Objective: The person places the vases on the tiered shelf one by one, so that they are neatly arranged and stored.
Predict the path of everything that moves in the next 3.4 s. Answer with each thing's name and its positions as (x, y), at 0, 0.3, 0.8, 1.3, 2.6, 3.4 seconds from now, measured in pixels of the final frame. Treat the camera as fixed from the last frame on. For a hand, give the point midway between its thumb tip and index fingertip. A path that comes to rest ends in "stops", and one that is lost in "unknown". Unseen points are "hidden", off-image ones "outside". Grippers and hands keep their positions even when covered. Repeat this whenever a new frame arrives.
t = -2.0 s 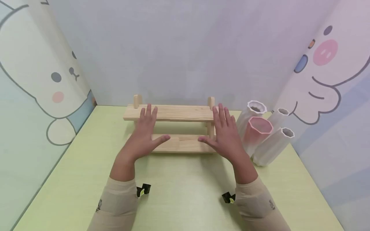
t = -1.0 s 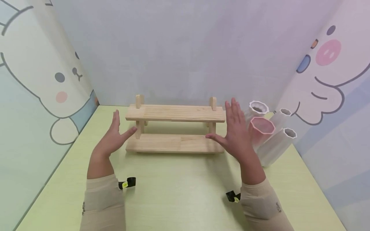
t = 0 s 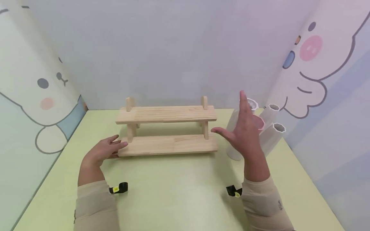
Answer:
pink and white gradient vase: (238, 145) (238, 145) (238, 145) (238, 145) (244, 139) (241, 139)
right hand: (229, 113) (245, 109) (256, 105) (256, 107) (255, 121) (251, 122)

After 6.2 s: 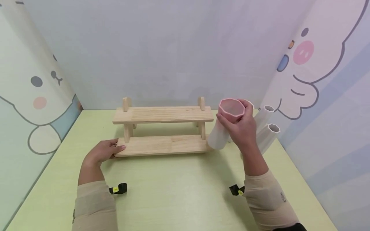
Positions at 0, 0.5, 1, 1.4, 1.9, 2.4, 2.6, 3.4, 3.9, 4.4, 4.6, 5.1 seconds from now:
pink and white gradient vase: (224, 126) (219, 126) (215, 127) (211, 127) (208, 127) (203, 127) (202, 126) (195, 125) (191, 126) (188, 126) (186, 126) (182, 126)
right hand: (230, 108) (224, 108) (219, 109) (214, 109) (210, 109) (205, 109) (204, 109) (195, 109) (191, 110) (187, 110) (185, 110) (180, 110)

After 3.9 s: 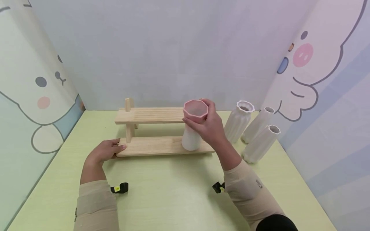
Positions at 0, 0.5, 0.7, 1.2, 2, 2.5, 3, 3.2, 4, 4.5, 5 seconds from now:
pink and white gradient vase: (193, 126) (190, 126) (188, 127) (184, 127) (178, 127) (175, 127) (171, 126) (170, 126) (165, 126) (161, 126) (158, 127)
right hand: (193, 110) (189, 111) (187, 111) (183, 111) (176, 111) (172, 111) (168, 111) (167, 110) (160, 111) (157, 110) (152, 111)

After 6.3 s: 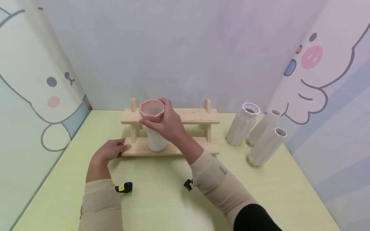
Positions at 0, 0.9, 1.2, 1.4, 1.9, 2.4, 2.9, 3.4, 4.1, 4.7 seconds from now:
pink and white gradient vase: (155, 126) (149, 127) (147, 127) (146, 127) (144, 127) stops
right hand: (148, 110) (141, 111) (140, 111) (139, 111) (135, 111) stops

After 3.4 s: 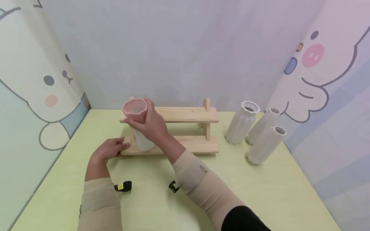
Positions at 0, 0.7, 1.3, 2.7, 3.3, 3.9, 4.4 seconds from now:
right hand: (132, 110) (132, 110) (131, 110) (142, 107) (152, 108) (168, 110) (177, 112)

